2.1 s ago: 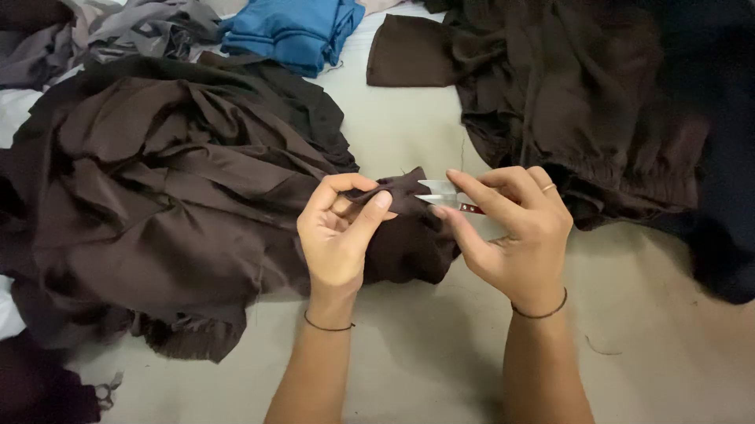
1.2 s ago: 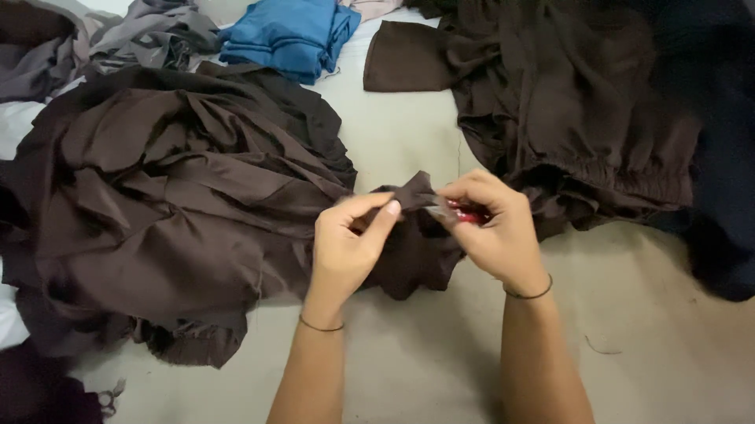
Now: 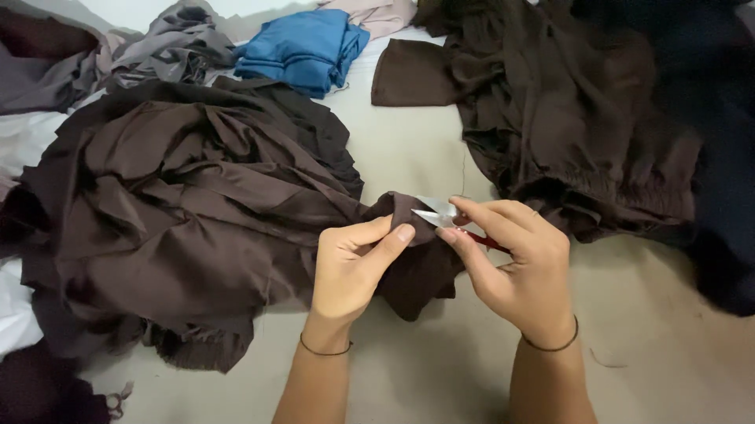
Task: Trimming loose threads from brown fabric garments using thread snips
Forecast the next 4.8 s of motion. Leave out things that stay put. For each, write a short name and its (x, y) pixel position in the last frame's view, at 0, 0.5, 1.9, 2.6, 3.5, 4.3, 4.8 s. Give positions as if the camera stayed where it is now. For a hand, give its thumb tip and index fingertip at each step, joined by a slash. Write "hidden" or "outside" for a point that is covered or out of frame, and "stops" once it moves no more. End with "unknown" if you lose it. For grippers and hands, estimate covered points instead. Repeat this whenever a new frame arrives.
red-handled thread snips: (455, 220) (455, 220) (447, 221) (451, 217) (470, 222) (505, 224) (518, 222)
left hand: (407, 232)/(409, 214) (411, 233)/(412, 212) (392, 221)/(402, 201) (397, 222)/(404, 218) (409, 228)/(429, 214) (416, 242)/(423, 204) (431, 254)/(441, 227)
right hand: (445, 226)/(451, 202) (449, 224)/(451, 203) (441, 225)/(447, 206) (442, 220)/(449, 199) (431, 227)/(449, 201) (449, 217)/(467, 198) (457, 212)/(460, 208)

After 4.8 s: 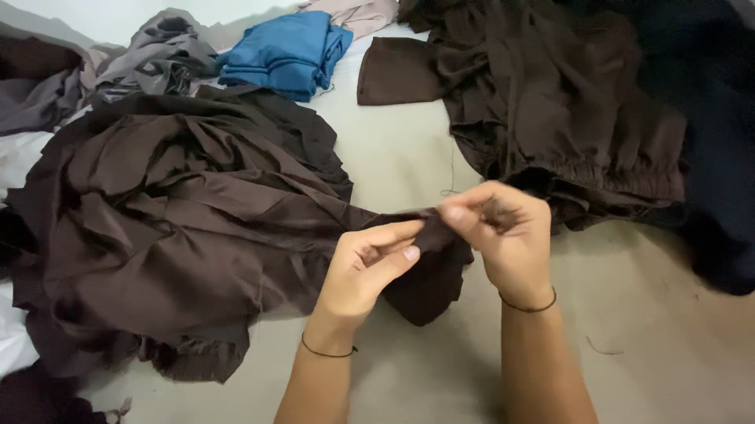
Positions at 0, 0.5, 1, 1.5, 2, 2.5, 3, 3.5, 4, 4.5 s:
red-handled thread snips: (500, 213) (607, 172) (477, 200) (498, 182) (585, 172) (564, 161) (551, 154) (513, 159) (461, 176) (438, 215)
left hand: (417, 251)/(426, 223) (403, 238)/(406, 193) (359, 202)/(420, 173) (400, 233)/(349, 153) (371, 215)/(371, 210) (302, 199)/(311, 188) (283, 194)/(288, 166) (381, 216)/(322, 156) (411, 227)/(413, 218) (378, 206)/(380, 203)
right hand: (440, 207)/(443, 203) (596, 152)/(537, 159) (421, 203)/(428, 183) (448, 181)/(446, 170) (540, 166)/(529, 154) (525, 176)/(535, 176) (520, 171)/(531, 186) (491, 174)/(490, 183) (444, 187)/(443, 204) (387, 245)/(421, 217)

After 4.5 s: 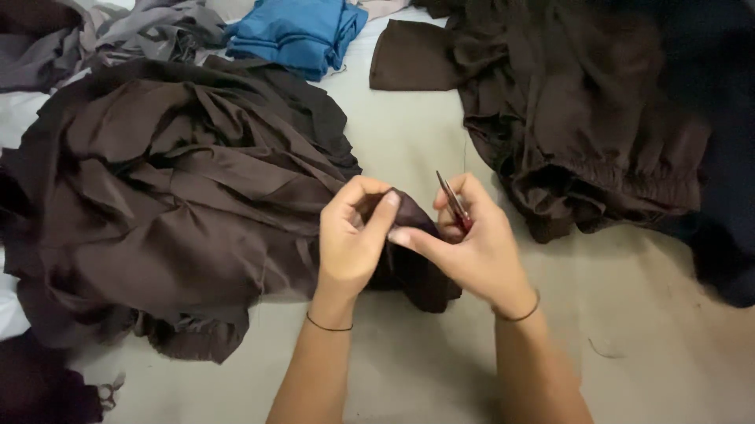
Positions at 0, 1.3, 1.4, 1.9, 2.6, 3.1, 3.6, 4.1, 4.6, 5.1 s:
red-handled thread snips: (457, 208) (489, 199) (450, 213) (415, 209) (461, 188) (452, 224) (452, 232) (453, 235) (467, 223) (644, 168)
left hand: (394, 195)/(397, 192) (361, 182)/(371, 177) (366, 184)/(372, 179) (339, 179)/(355, 174) (379, 192)/(385, 189) (398, 202)/(403, 188) (397, 208)/(397, 170) (398, 209)/(403, 174) (410, 218)/(403, 169) (387, 197)/(390, 198)
right hand: (401, 236)/(438, 209) (441, 195)/(439, 204) (398, 227)/(422, 222) (382, 213)/(385, 212) (465, 196)/(447, 191) (433, 231)/(444, 215) (436, 237)/(446, 222) (438, 235)/(445, 230) (424, 226)/(443, 232) (591, 155)/(594, 183)

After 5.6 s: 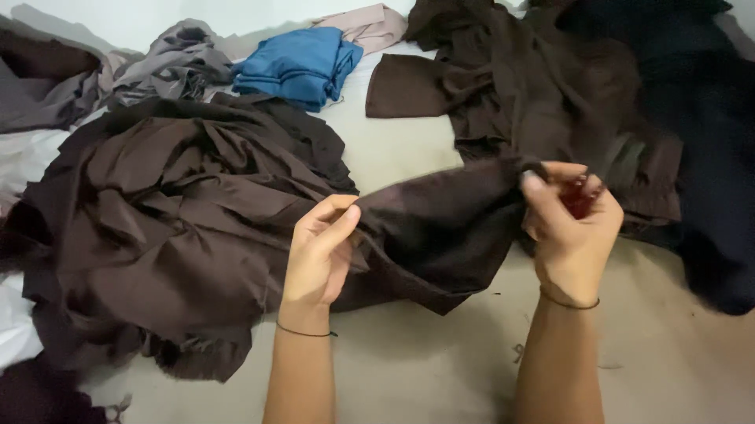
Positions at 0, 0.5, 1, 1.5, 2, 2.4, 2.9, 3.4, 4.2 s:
red-handled thread snips: (590, 188) (406, 261) (463, 218) (401, 241) (391, 241) (427, 206) (562, 173) (514, 206) (521, 207)
dark brown satin garment: (238, 231) (225, 225) (212, 226) (215, 225) (219, 222) (215, 221) (239, 222) stops
left hand: (355, 210)/(361, 204) (313, 200)/(316, 191) (309, 203)/(309, 188) (281, 239)/(284, 233) (270, 230)/(269, 230) (250, 235)/(246, 241) (274, 210)/(279, 203) (436, 240)/(425, 212) (363, 210)/(352, 198)
right hand: (532, 177)/(540, 175) (400, 269)/(393, 256) (429, 223)/(438, 245) (378, 270)/(401, 266) (365, 273)/(402, 259) (387, 232)/(421, 232) (527, 188)/(554, 196) (494, 191)/(509, 205) (478, 187)/(486, 210)

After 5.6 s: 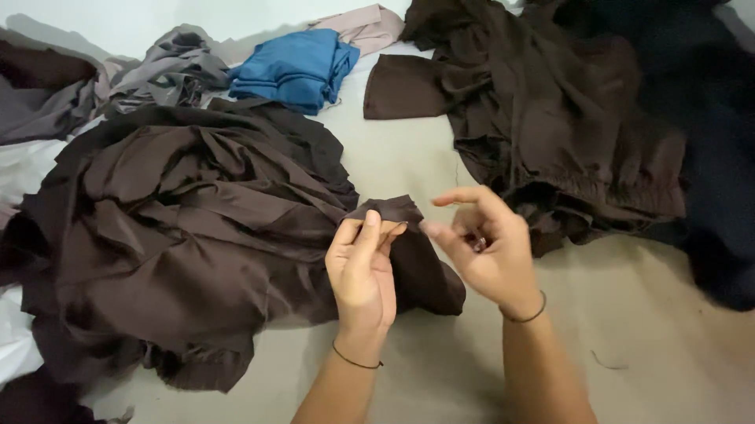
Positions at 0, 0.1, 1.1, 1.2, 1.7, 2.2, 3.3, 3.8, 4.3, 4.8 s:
red-handled thread snips: (477, 241) (468, 242) (502, 200) (494, 204) (454, 227) (456, 229) (465, 225) (441, 223) (477, 202) (458, 198)
left hand: (376, 217)/(382, 215) (395, 221)/(392, 215) (380, 216)/(378, 209) (373, 215)/(371, 209) (382, 214)/(382, 209) (389, 219)/(389, 215) (400, 226)/(398, 211) (410, 232)/(406, 211) (377, 224)/(389, 226) (375, 240)/(389, 236)
right hand: (429, 222)/(441, 207) (424, 226)/(430, 205) (481, 199)/(456, 187) (478, 206)/(449, 197) (435, 233)/(436, 212) (437, 227)/(440, 220) (483, 213)/(440, 198) (424, 228)/(443, 214) (486, 188)/(466, 197) (433, 192)/(416, 211)

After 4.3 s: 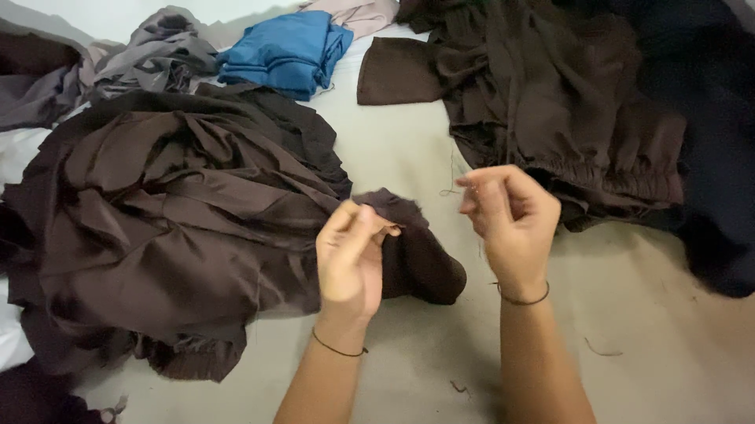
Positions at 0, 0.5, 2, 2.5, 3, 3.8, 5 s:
red-handled thread snips: (472, 188) (453, 185) hidden (543, 297) (584, 418) outside (488, 205)
dark brown satin garment: (224, 227) (228, 226) (271, 238) (244, 308) (250, 351) (306, 399) (327, 320)
left hand: (368, 212)/(380, 215) (366, 229)/(381, 225) (376, 284)/(361, 245) outside/(295, 411) outside outside (373, 239)/(368, 237)
right hand: (481, 174)/(461, 184) (426, 178)/(409, 199) (726, 215)/(680, 165) (508, 319)/(505, 322) (553, 416)/(547, 382) outside/(461, 419) (479, 208)/(472, 204)

